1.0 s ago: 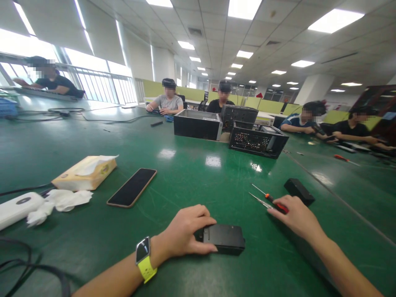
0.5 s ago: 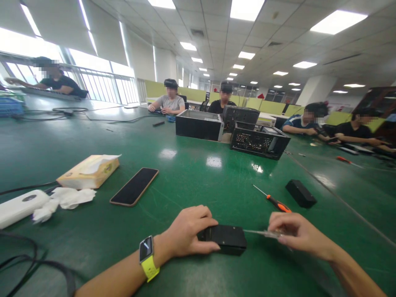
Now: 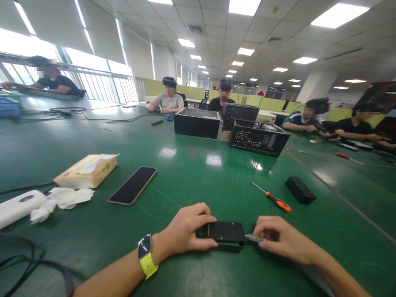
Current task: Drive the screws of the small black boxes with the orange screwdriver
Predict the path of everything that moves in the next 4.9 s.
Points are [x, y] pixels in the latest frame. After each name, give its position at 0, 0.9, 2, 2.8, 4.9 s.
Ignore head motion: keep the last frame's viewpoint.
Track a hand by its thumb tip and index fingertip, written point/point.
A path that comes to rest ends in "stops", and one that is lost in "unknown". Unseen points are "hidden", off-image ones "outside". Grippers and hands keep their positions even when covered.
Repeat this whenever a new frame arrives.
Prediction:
small black box: [222, 234] [224, 236] [325, 201] [334, 208] [334, 208]
small black box: [300, 190] [300, 190] [300, 190] [233, 207] [215, 227]
slim silver tester screwdriver: [252, 238] [250, 242] hidden [256, 218] [259, 219]
left hand: [219, 247]/[217, 223] [216, 252]/[218, 225] [204, 220]/[210, 209] [207, 224]/[209, 194] [215, 225]/[215, 212]
right hand: [259, 245]/[257, 244] [228, 259]/[225, 232] [330, 195]/[346, 205] [240, 218]/[241, 203] unknown

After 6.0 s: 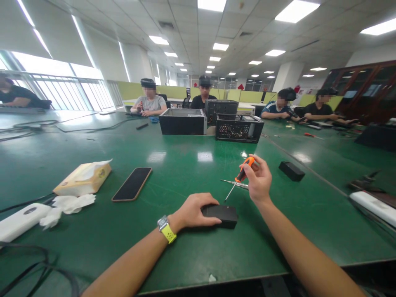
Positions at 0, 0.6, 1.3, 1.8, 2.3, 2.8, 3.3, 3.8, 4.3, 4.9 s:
orange and black screwdriver: [240, 177] [242, 181] [237, 182] [231, 184] [214, 183] [202, 182] hidden hidden hidden hidden
left hand: [221, 223]/[220, 208] [221, 224]/[220, 209] [221, 222]/[220, 209] [221, 214]/[218, 204] [216, 222]/[217, 206] [214, 218]/[216, 205] stops
right hand: [246, 164]/[250, 155] [245, 169]/[248, 160] [245, 172]/[244, 160] [235, 172]/[235, 160] [234, 170]/[231, 168] [232, 169]/[233, 171] [229, 175]/[231, 177] [230, 181]/[225, 176] [231, 183]/[230, 179] [230, 183]/[244, 183]

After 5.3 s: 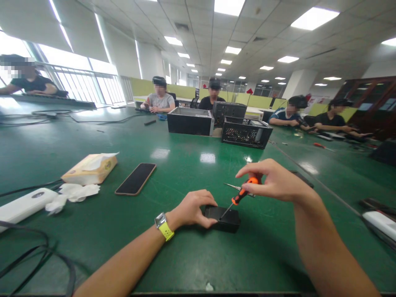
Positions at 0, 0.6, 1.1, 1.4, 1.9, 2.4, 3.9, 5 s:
small black box: [221, 219] [222, 219] [221, 218] [221, 218] [222, 217] [222, 217] [222, 216] [276, 173]
orange and black screwdriver: hidden hidden [234, 172] [236, 186] stops
slim silver tester screwdriver: [243, 190] [243, 190] [243, 190] [238, 187] [257, 213] [256, 212] [242, 218] [288, 176]
left hand: [216, 222]/[219, 210] [215, 224]/[218, 211] [214, 224]/[217, 210] [214, 224]/[217, 210] [215, 221]/[218, 210] [214, 222]/[218, 210] [216, 228]/[218, 208] [209, 196]/[209, 189]
right hand: [242, 187]/[236, 182] [243, 191]/[238, 186] [239, 172]/[238, 170] [243, 189]/[244, 185] [267, 213]/[263, 210] [262, 210]/[264, 214] [231, 236]/[225, 214] [277, 174]/[285, 174]

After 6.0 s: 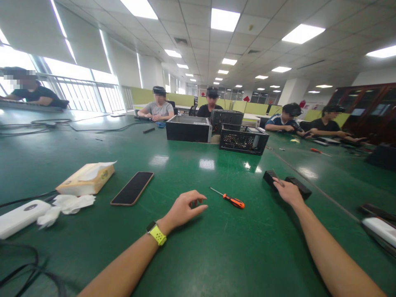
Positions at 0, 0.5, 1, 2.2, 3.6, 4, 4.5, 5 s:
small black box: [299, 187] [297, 188] [259, 176] [209, 219] [209, 218] [210, 217] [211, 216] [211, 214]
orange and black screwdriver: [228, 198] [228, 198] [228, 198] [228, 198] [246, 196] [246, 195] [239, 190] [237, 190]
slim silver tester screwdriver: [304, 181] [310, 183] [274, 183] [237, 196] [241, 198] stops
left hand: [207, 207]/[207, 202] [207, 208]/[207, 204] [207, 207]/[207, 192] [210, 224]/[211, 210] [209, 222]/[212, 210] [211, 220]/[212, 209] [213, 222]/[212, 209] [212, 222]/[214, 207]
right hand: [275, 182]/[275, 179] [295, 184]/[310, 188] [262, 183]/[266, 177] [237, 199]/[237, 196] [256, 185]/[255, 188] [258, 187]/[255, 182] [245, 184]/[251, 185] [241, 186]/[245, 187]

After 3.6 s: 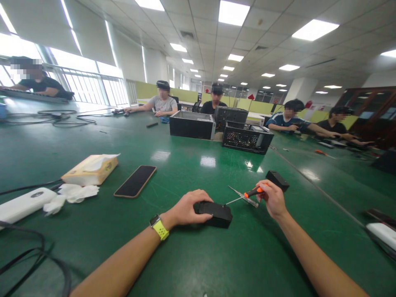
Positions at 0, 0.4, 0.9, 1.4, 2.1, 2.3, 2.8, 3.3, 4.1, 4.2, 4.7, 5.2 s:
orange and black screwdriver: [249, 194] [249, 193] [249, 187] [242, 179] [238, 179] [240, 181] [237, 180] [235, 180] [235, 181] [235, 179] [236, 181] [236, 183]
right hand: [260, 184]/[258, 187] [262, 186]/[259, 180] [249, 182]/[256, 183] [246, 184]/[250, 185] [249, 183]/[243, 177] [248, 185]/[244, 179] [249, 184]/[245, 178] [249, 183]/[244, 176] [248, 183]/[245, 176] stops

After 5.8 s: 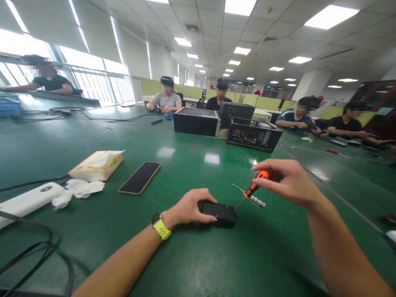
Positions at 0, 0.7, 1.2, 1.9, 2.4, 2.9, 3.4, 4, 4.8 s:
orange and black screwdriver: [251, 191] [238, 194] [238, 194] [241, 201] [240, 199] [243, 201] stops
right hand: [253, 181]/[252, 175] [243, 184]/[244, 178] [242, 187]/[244, 181] [245, 194]/[242, 186] [249, 195]/[243, 185] [249, 196]/[245, 187] [249, 195]/[243, 184] stops

